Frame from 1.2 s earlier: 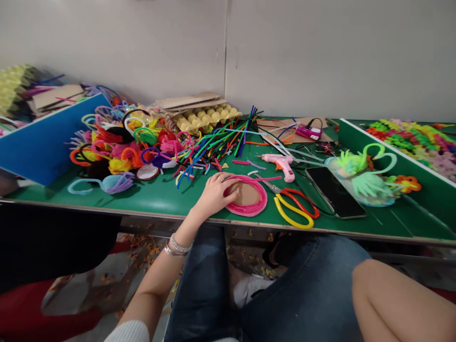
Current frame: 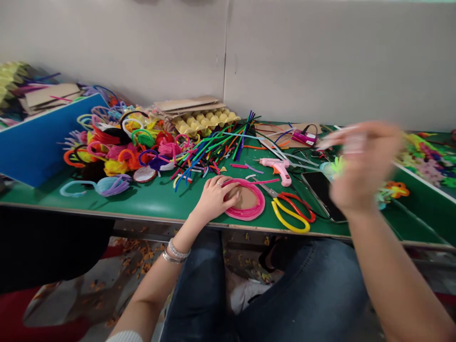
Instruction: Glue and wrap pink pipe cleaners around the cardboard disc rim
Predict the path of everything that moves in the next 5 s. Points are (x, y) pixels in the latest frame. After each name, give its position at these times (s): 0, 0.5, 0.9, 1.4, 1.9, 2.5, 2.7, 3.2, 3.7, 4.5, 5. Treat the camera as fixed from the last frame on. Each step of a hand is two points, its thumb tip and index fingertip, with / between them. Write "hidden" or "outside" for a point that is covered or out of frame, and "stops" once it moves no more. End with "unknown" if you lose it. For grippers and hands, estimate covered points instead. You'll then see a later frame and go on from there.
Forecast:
left hand: (237, 196)/(240, 184) (237, 195)/(239, 183) (231, 192)/(233, 180) (226, 194)/(228, 184) (224, 195)/(228, 185) (224, 195)/(229, 186) (224, 195)/(229, 186) (224, 195)/(228, 185) stops

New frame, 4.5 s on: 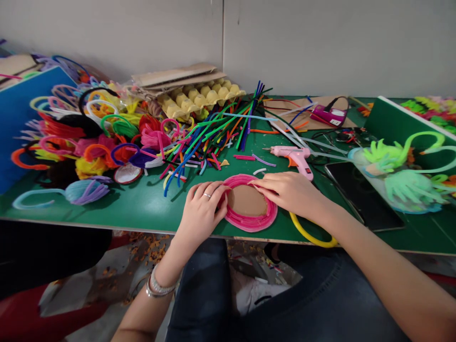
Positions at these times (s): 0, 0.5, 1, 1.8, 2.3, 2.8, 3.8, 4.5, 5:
right hand: (261, 188)/(251, 184) (261, 187)/(251, 184) (261, 187)/(250, 183) (261, 185)/(252, 184) (262, 187)/(253, 186) (262, 188)/(253, 186) (259, 186)/(250, 183) (261, 188)/(250, 183) (270, 189)/(263, 180)

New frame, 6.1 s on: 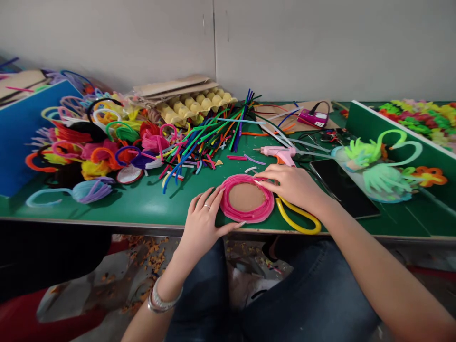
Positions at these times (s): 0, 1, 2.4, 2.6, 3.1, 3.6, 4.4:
left hand: (239, 222)/(226, 189) (233, 196)/(237, 182) stops
right hand: (260, 181)/(255, 179) (260, 182)/(252, 180) (261, 185)/(252, 183) (260, 184)/(252, 184) (261, 184)/(253, 182) (266, 184)/(255, 183) (270, 185)/(256, 183)

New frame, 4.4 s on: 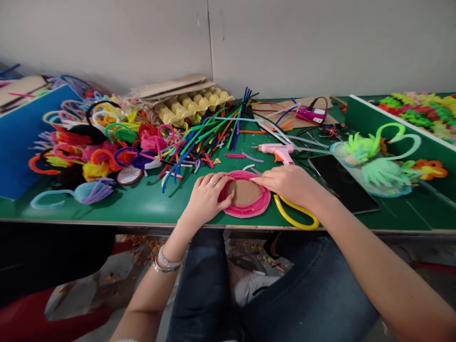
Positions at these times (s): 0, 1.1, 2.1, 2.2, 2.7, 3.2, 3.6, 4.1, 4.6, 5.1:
right hand: (267, 182)/(254, 180) (269, 184)/(257, 182) (270, 185)/(262, 185) (269, 186)/(261, 185) (268, 188)/(262, 186) (271, 189)/(263, 185) (274, 189)/(265, 188) (273, 191)/(265, 190) (269, 191)/(263, 188) (267, 190)/(264, 187)

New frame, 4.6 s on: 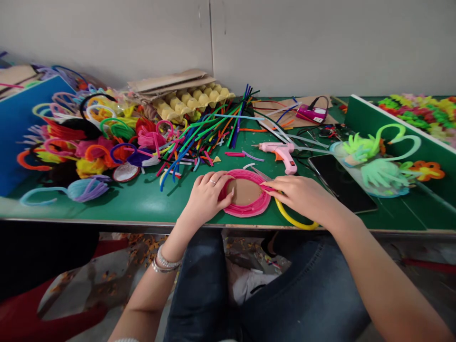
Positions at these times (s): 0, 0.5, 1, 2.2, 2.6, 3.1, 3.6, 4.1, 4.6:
cardboard disc with pink pipe cleaner rim: (246, 193) (246, 193) (246, 194) (245, 194) (245, 193) (242, 195) (243, 189) (248, 186) (254, 184)
left hand: (232, 191)/(232, 178) (231, 192)/(232, 179) (231, 192)/(232, 178) (231, 192)/(232, 178) (232, 192)/(227, 176) (236, 197)/(229, 180) (235, 197)/(229, 164) (246, 195)/(242, 165) (249, 180)/(244, 164)
right hand: (270, 191)/(263, 188) (268, 189)/(265, 186) (268, 189)/(264, 186) (274, 190)/(265, 186) (268, 189)/(265, 189) (267, 188)/(264, 187) (276, 184)/(270, 178) (278, 178)/(275, 173) (279, 177)/(281, 170)

